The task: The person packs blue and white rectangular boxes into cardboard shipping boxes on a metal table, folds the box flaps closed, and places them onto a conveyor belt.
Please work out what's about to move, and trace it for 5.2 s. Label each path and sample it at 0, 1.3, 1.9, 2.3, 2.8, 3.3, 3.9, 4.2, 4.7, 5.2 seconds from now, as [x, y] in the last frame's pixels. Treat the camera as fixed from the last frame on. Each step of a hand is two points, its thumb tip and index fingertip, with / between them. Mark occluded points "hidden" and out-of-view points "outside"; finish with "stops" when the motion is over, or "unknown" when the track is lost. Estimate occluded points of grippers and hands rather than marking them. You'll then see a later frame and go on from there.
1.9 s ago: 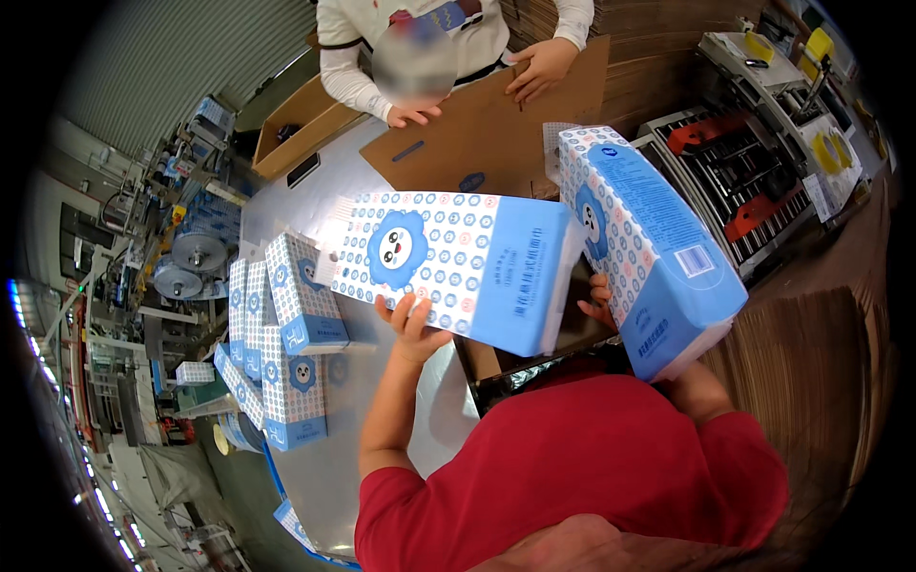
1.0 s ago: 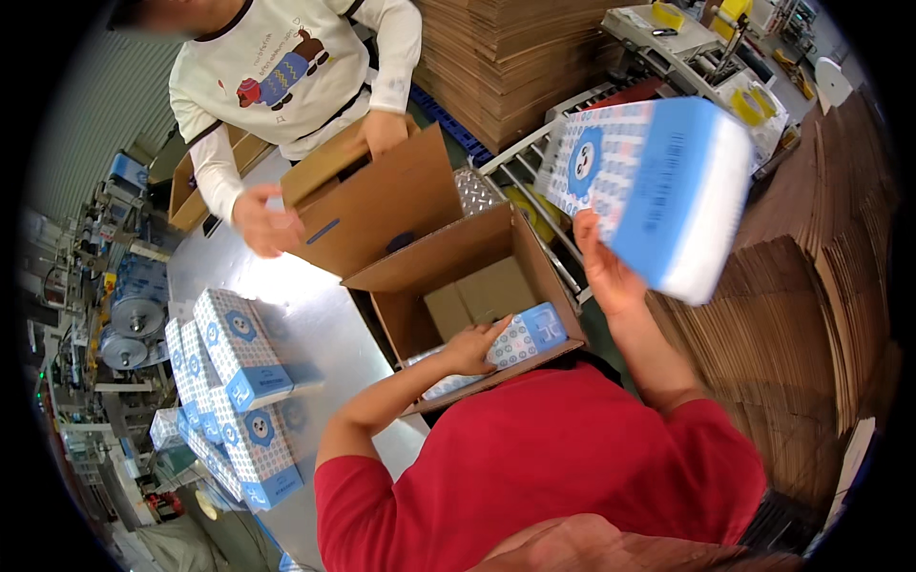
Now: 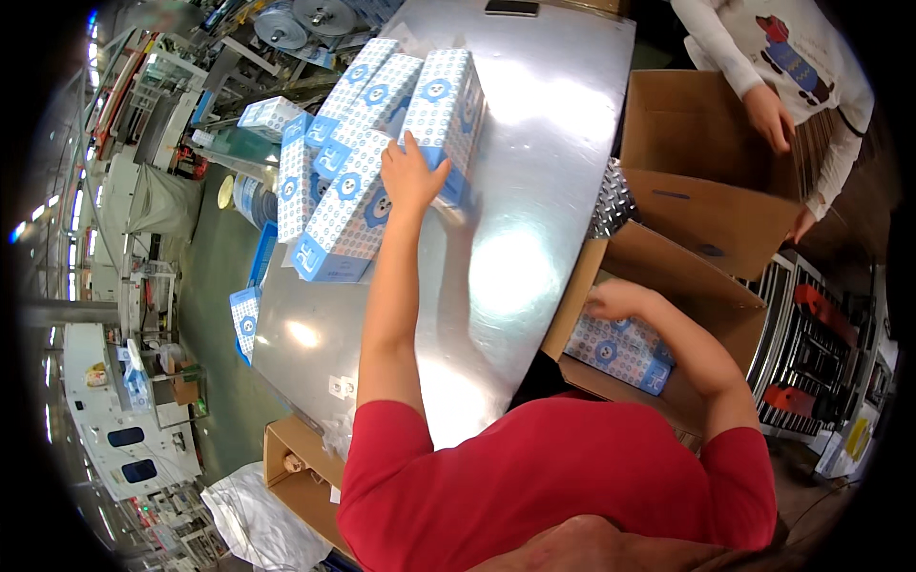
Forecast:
blue and white tissue pack: [630, 332] [676, 363] stops
blue and white tissue pack: [444, 122] [806, 359] [719, 287] [645, 295] stops
blue and white tissue pack: [348, 214] [490, 265] [612, 367] [642, 371] [634, 365] stops
clear plastic adhesive hooks: hidden hidden hidden hidden hidden [337, 418] [530, 296] [590, 293] [631, 272] [605, 309]
left hand: [452, 166]/[424, 134] [479, 266]/[474, 192] [625, 327]/[625, 297] [614, 345]/[616, 323] [394, 404]/[362, 396] [325, 423]/[319, 415] [520, 327]/[529, 307] [580, 312]/[589, 299] [603, 307]/[612, 295] [546, 337]/[555, 322]
right hand: [598, 311]/[589, 300] [792, 384]/[784, 350] [715, 395]/[739, 351] [658, 310]/[641, 280] [620, 310]/[614, 279] [642, 316]/[639, 304] [586, 324]/[575, 320] [614, 324]/[608, 314] [643, 285]/[641, 287] [636, 307]/[642, 294]

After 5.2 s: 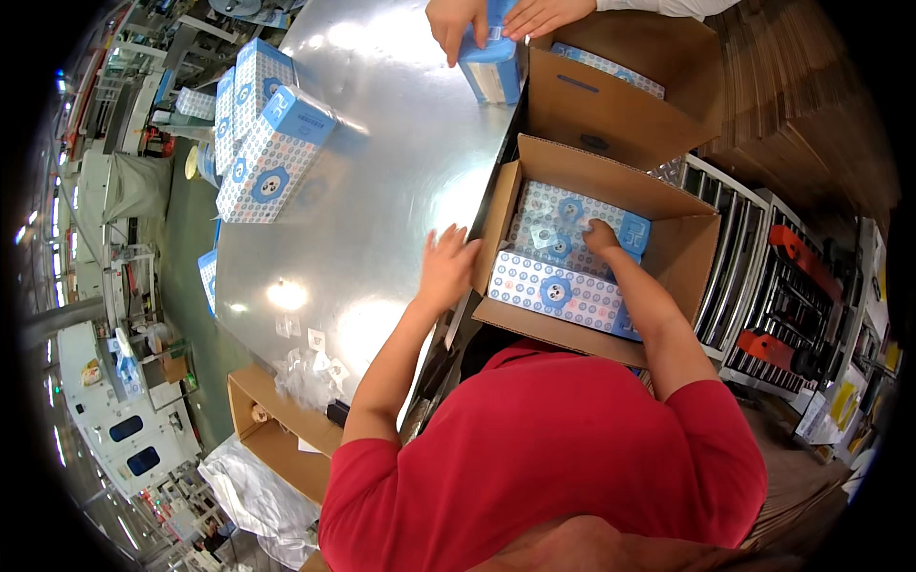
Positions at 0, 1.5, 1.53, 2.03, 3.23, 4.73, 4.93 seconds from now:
blue and white tissue pack: [275, 156] [275, 156] [275, 156] [321, 161] [393, 195] stops
blue and white tissue pack: [261, 80] [261, 80] [261, 80] [261, 80] [290, 220] [298, 229] [291, 259]
left hand: [463, 262]/[471, 245] [350, 199]/[335, 174] [329, 189]/[311, 163] [331, 181]/[317, 130] [311, 241]/[280, 207] [350, 240]/[317, 214] [361, 281]/[324, 257]
right hand: [580, 232]/[587, 219] [592, 218]/[593, 224] [595, 220]/[598, 226] [489, 195]/[484, 160] [571, 317]/[557, 260] [560, 241]/[569, 229] [534, 240]/[536, 217]

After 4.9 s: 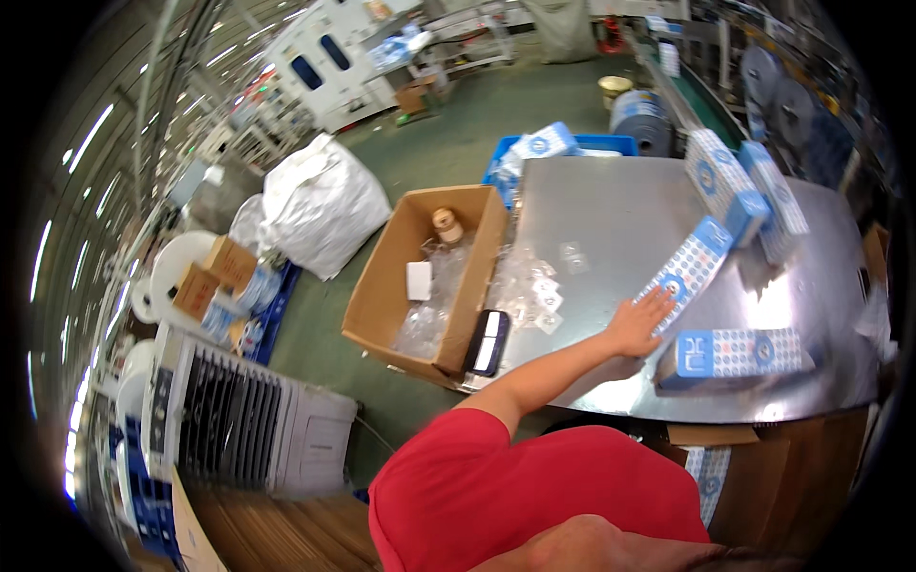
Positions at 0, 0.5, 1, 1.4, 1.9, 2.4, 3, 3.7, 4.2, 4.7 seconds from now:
blue and white tissue pack: hidden hidden hidden hidden hidden [658, 489] [658, 489] [656, 487] [687, 501] [814, 520]
blue and white tissue pack: [696, 479] [696, 479] [696, 479] [696, 479] [691, 504] [727, 505] [740, 505] stops
blue and white tissue pack: [683, 279] [676, 282] [671, 283] [666, 267] [694, 292] stops
cardboard shipping box: [730, 479] [730, 479] [730, 479] [730, 479] [730, 479] [730, 479] [730, 479] [726, 510] [727, 519] [753, 475]
left hand: [655, 340]/[670, 300] [662, 338]/[674, 295] [660, 341]/[672, 296] [648, 326]/[652, 285] [645, 327]/[662, 288] [643, 323]/[661, 286] [646, 325]/[665, 288] [651, 495]/[655, 498] [669, 503]/[670, 503] [817, 490]/[855, 451]
right hand: [690, 468]/[703, 462] [681, 445]/[702, 429] [673, 449]/[702, 426] [654, 501]/[695, 477] [645, 511]/[690, 483] [690, 507]/[727, 479] [638, 531]/[652, 520] [632, 507]/[658, 487] [669, 516]/[692, 488] outside/[767, 551]

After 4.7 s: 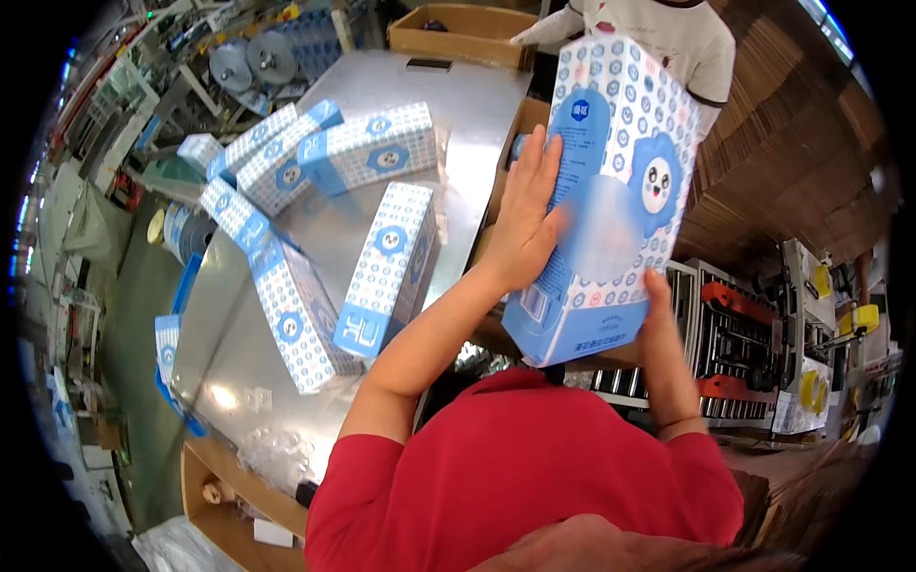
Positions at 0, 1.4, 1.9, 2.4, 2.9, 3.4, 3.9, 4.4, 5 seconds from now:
blue and white tissue pack: [608, 200] [539, 300] [525, 351] [511, 338] hidden hidden hidden hidden hidden
blue and white tissue pack: [551, 278] [551, 278] [551, 278] [551, 278] [547, 326] [540, 342] stops
blue and white tissue pack: [388, 269] [388, 269] [388, 269] [388, 269] [386, 264] [387, 261] [404, 259] [621, 221] [556, 237]
blue and white tissue pack: [301, 315] [301, 315] [301, 315] [301, 315] [301, 315] [301, 315] [317, 336] [341, 295] [365, 308]
cardboard shipping box: [501, 315] [568, 282] [547, 288] [558, 283] stops
left hand: [566, 214]/[546, 143] [483, 353]/[491, 347] [493, 371]/[497, 364] [430, 329]/[424, 297] [391, 311]/[364, 262] [415, 315]/[413, 309] [328, 363]/[298, 309] [333, 333]/[284, 291] [370, 315]/[358, 273]
right hand: [640, 274]/[620, 245] [598, 348]/[582, 295] [549, 370]/[516, 355] [528, 347]/[500, 336] [559, 357]/[532, 317] [405, 298]/[401, 241] [416, 247]/[421, 206] [662, 269]/[636, 247] [605, 295]/[613, 239]

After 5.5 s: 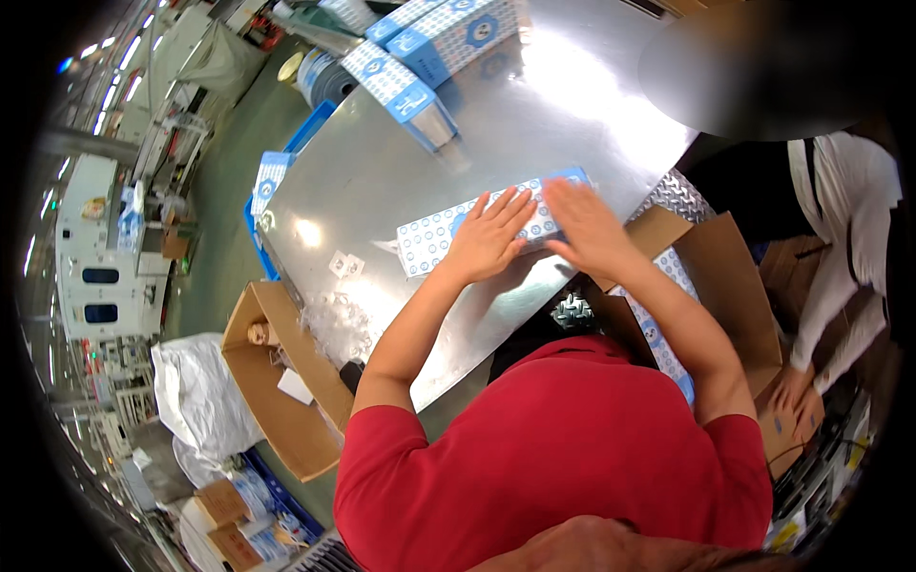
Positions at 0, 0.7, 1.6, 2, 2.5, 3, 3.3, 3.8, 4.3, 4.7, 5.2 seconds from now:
blue and white tissue pack: [676, 283] [676, 283] [699, 348] [744, 354] [744, 354] [744, 354] [744, 354] hidden hidden hidden hidden
blue and white tissue pack: [491, 223] [494, 227] [772, 276] [753, 321] [738, 309] [755, 347] [755, 347] [755, 347] hidden hidden hidden
cardboard shipping box: [697, 307] [697, 307] [697, 307] [697, 307] [718, 339] [713, 357] [744, 380] [766, 383] [783, 406] [828, 458] [812, 476]
left hand: [521, 240]/[533, 202] [432, 260]/[395, 223] [637, 260]/[665, 199] [678, 296]/[707, 286] [667, 331]/[692, 315] [615, 270]/[609, 267] [657, 379]/[687, 348] [729, 307]/[741, 293] [681, 325]/[676, 296] [763, 385]/[765, 354] [756, 411]/[750, 403]
right hand: [556, 242]/[549, 192] [551, 239]/[534, 206] [635, 364]/[652, 307] [643, 370]/[663, 336] [719, 422]/[728, 418] [670, 405]/[710, 385] [678, 408]/[706, 388] [695, 392]/[729, 406] [737, 382]/[747, 385] [783, 413]/[796, 410] [710, 454]/[719, 451]

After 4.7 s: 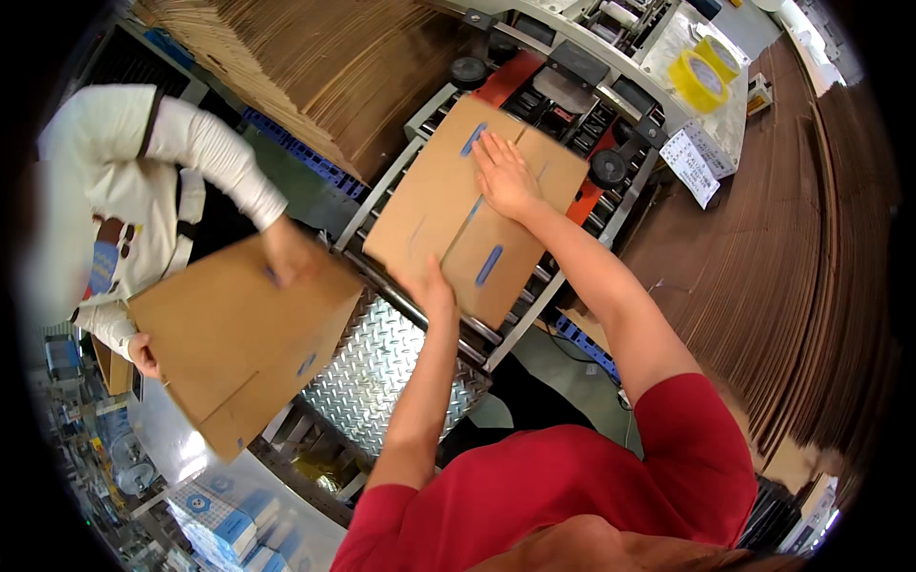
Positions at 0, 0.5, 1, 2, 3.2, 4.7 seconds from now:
cardboard shipping box: [475, 207] [561, 150] [550, 221] hidden hidden hidden
cardboard shipping box: hidden hidden hidden [401, 298] [316, 506] [356, 464]
left hand: [432, 255]/[393, 254] [490, 215]/[486, 210] [417, 437]/[413, 429] [341, 448]/[327, 431] [366, 541]/[350, 523] [486, 486]/[452, 462]
right hand: [483, 174]/[478, 143] [525, 354]/[523, 334] unknown

